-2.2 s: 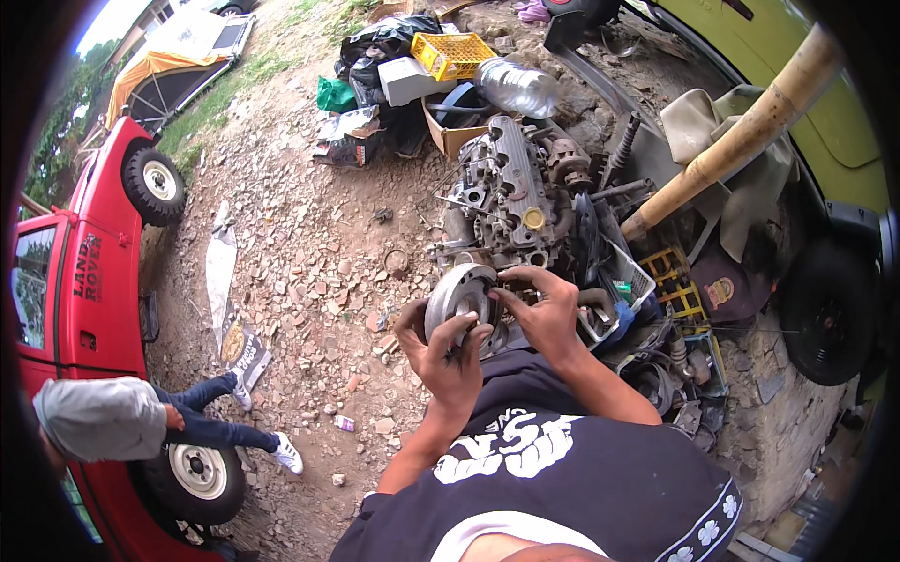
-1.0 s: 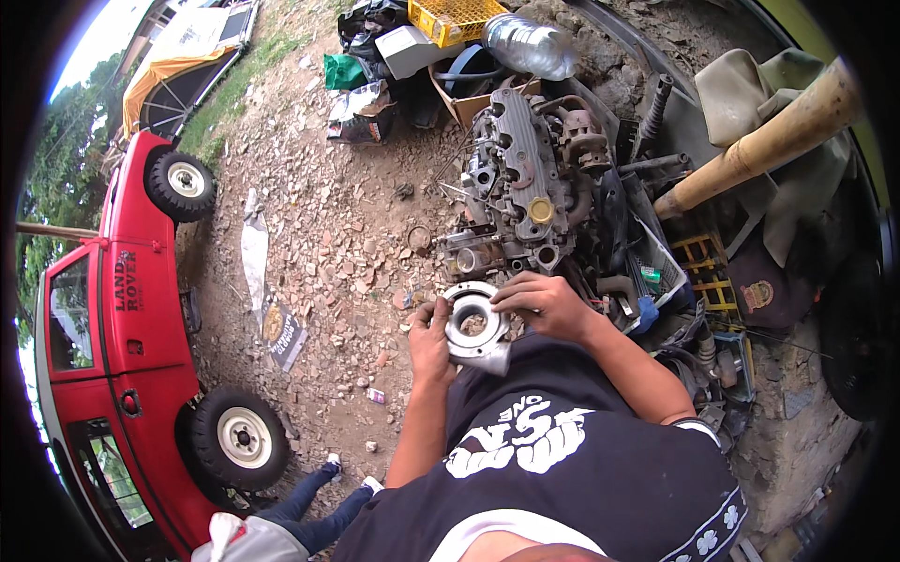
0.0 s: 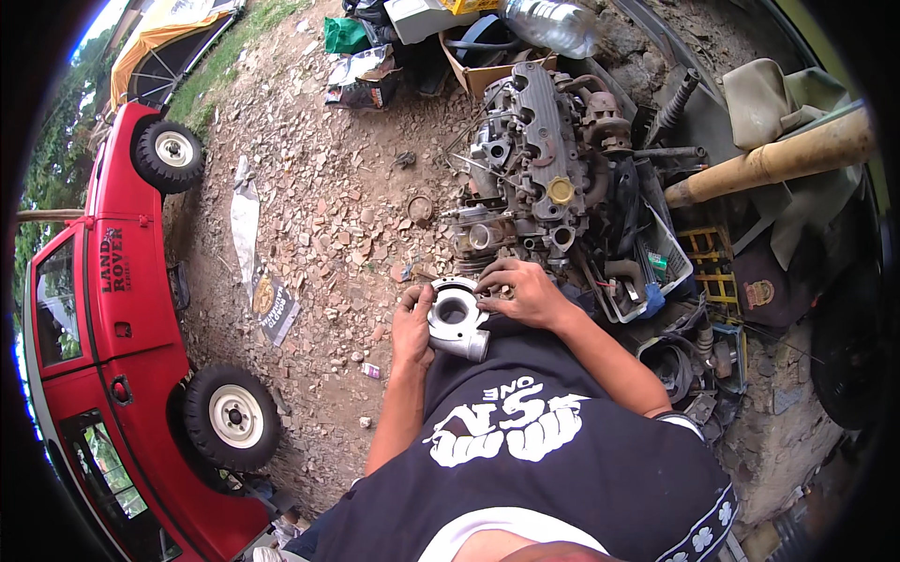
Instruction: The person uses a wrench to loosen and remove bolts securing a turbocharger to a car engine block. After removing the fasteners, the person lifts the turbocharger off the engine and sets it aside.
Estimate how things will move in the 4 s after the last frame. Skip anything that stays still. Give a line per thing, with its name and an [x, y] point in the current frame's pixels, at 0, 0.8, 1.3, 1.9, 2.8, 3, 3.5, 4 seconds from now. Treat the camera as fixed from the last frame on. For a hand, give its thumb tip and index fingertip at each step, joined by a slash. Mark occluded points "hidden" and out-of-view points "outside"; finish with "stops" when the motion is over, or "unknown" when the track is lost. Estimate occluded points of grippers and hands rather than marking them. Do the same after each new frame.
silver turbocharger compressor housing: [454, 316] [439, 305] [447, 314] [445, 319] [435, 320] [422, 346] [414, 344] [445, 305]
left hand: [427, 285]/[433, 291] [425, 275]/[427, 285] [431, 285]/[432, 295] [428, 291]/[432, 299] [401, 298]/[411, 303] [385, 332]/[394, 334] [379, 331]/[387, 334] [431, 268]/[442, 279]
right hand: [486, 306]/[482, 288] [471, 296]/[464, 278] [482, 294]/[473, 279] [469, 293]/[466, 276] [483, 237]/[488, 230] [482, 240]/[484, 232] [479, 245]/[481, 237] [427, 286]/[429, 266]

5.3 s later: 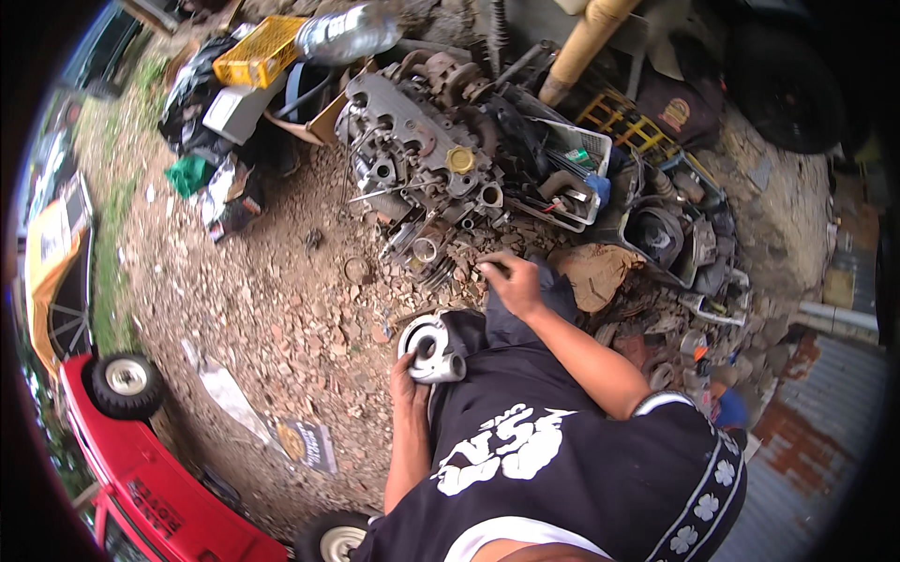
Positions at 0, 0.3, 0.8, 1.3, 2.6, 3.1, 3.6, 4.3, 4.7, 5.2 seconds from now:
silver turbocharger compressor housing: [429, 350] [478, 310] [519, 334] [502, 343] [516, 295] [475, 278] [496, 266] [481, 257] [476, 309] [481, 336]
small steel wrench: hidden [549, 315] [566, 380] [582, 346] [507, 225] [504, 259] [495, 253] [483, 265] [525, 225] [564, 187]
left hand: [413, 353]/[413, 337] [460, 309]/[470, 297] [520, 334]/[547, 325] [499, 335]/[514, 328] [511, 293]/[505, 290] [484, 287]/[477, 288] [505, 284]/[495, 285] [492, 270]/[477, 270] [485, 318]/[471, 314] [487, 343]/[476, 344]
right hand: [483, 267]/[482, 259] [590, 270]/[581, 269] [610, 319]/[605, 333] [592, 331]/[592, 343] [494, 225]/[495, 237] [503, 244]/[501, 252] [501, 249]/[501, 251] [501, 249]/[497, 252] [495, 218]/[496, 239] [539, 236]/[544, 241]

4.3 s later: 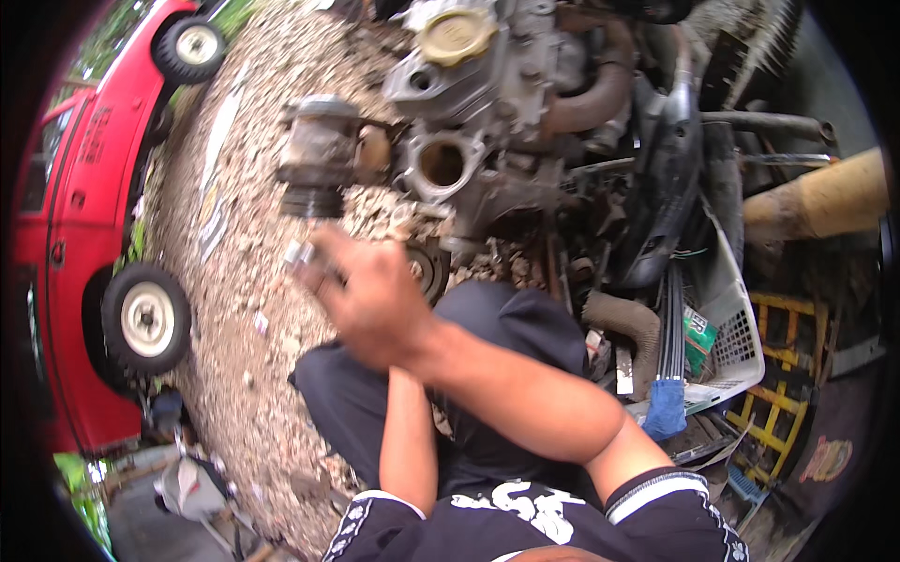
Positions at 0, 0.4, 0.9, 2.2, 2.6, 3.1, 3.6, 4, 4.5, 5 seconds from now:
silver turbocharger compressor housing: [422, 268] [318, 303] [295, 332] [287, 376] [302, 386] [322, 385] [316, 376] [271, 357] [208, 387] [238, 336]
small steel wrench: [312, 261] [467, 308] [625, 349] hidden [421, 266] [431, 78] [431, 78] hidden hidden hidden
brown piece of sandpaper: hidden hidden hidden [337, 177] [337, 177] [346, 167] [337, 202] [231, 289] [190, 327] [226, 262]
left hand: [405, 298]/[398, 275] [308, 324]/[310, 301] [286, 346]/[286, 331] [288, 392]/[279, 380] [307, 400]/[294, 388] [320, 397]/[318, 390] [311, 397]/[306, 387] [268, 383]/[263, 355] [197, 429]/[191, 376] [213, 365]/[217, 327]
right hand: [290, 268]/[310, 266] [336, 197]/[323, 245] [301, 358]/[313, 381] [322, 313]/[333, 306] [402, 280]/[409, 268] [363, 153]/[374, 146] [357, 189]/[367, 183] [256, 267]/[257, 255] [229, 280]/[224, 272] [244, 192]/[232, 216]

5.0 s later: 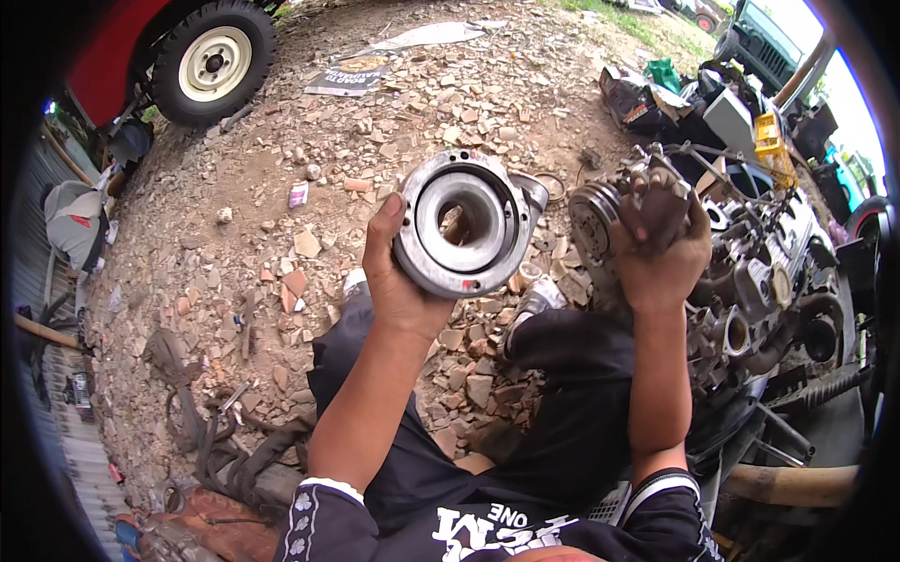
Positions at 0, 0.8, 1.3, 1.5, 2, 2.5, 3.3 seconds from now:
silver turbocharger compressor housing: [463, 223] [499, 221] [515, 231] [519, 233] [512, 236] [528, 245] [539, 253]
brown piece of sandpaper: [658, 214] [572, 225] [583, 216] [585, 222] [570, 224] [580, 231] [583, 224]
left hand: [380, 199]/[430, 177] [477, 227]/[481, 157] [510, 240]/[496, 170] [518, 243]/[499, 174] [509, 234]/[499, 181] [521, 232]/[511, 196] [522, 235]/[533, 203]
right hand: [682, 194]/[655, 183] [556, 219]/[579, 201] [558, 213]/[578, 202] [560, 216]/[580, 203] [553, 219]/[568, 204] [561, 237]/[576, 210] [554, 217]/[567, 196]

